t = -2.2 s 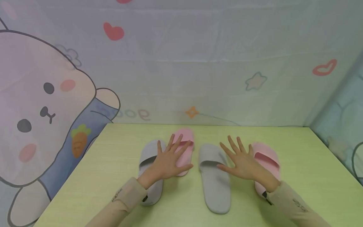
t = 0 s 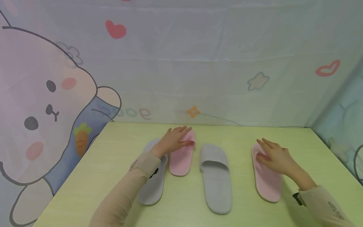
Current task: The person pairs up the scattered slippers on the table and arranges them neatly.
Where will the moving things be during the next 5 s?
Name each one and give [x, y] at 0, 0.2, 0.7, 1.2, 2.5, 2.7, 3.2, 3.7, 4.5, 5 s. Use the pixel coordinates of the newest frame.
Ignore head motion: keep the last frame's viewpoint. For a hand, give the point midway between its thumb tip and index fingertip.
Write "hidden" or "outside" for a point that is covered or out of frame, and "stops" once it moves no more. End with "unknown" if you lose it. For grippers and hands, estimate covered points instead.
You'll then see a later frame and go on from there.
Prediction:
pink slipper: [183, 153] [183, 153] [183, 153] [182, 153] [183, 157] [184, 158] [185, 151] [202, 149] [239, 162] [247, 171]
pink slipper: [267, 172] [267, 172] [267, 172] [267, 172] [267, 172] [267, 172] [269, 172] [271, 173] [278, 175] [281, 176]
left hand: [190, 134] [190, 134] [189, 134] [190, 135] [190, 140] [191, 140] [191, 134] [204, 131] [235, 140] [245, 148]
right hand: [251, 146] [252, 145] [252, 147] [252, 149] [256, 148] [257, 149] [259, 149] [260, 149] [266, 150] [268, 151]

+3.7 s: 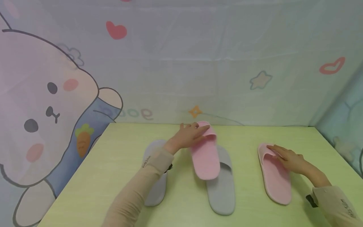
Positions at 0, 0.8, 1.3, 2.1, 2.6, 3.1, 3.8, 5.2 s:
pink slipper: [205, 150] [242, 163] [251, 172] [249, 178] [248, 179] [248, 179] [248, 179] [240, 164]
pink slipper: [275, 173] [282, 175] [285, 177] [282, 178] [277, 178] [277, 178] [279, 181] [268, 166]
left hand: [206, 131] [238, 140] [248, 148] [247, 157] [243, 159] [243, 162] [243, 174] [236, 162]
right hand: [263, 149] [269, 150] [271, 151] [268, 152] [263, 152] [263, 153] [267, 164] [256, 153]

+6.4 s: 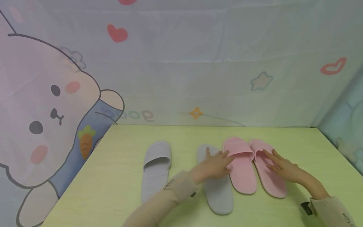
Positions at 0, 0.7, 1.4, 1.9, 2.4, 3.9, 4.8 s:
gray slipper: [157, 174] [157, 174] [157, 174] [157, 174] [157, 174] [168, 173] [180, 169]
gray slipper: [216, 178] [216, 178] [216, 178] [216, 178] [216, 178] [214, 174] [212, 167]
left hand: [228, 160] [197, 159] [172, 158] [164, 160] [161, 162] [170, 162] [182, 158]
right hand: [258, 154] [250, 153] [236, 156] [225, 157] [215, 161] [208, 162] [206, 156]

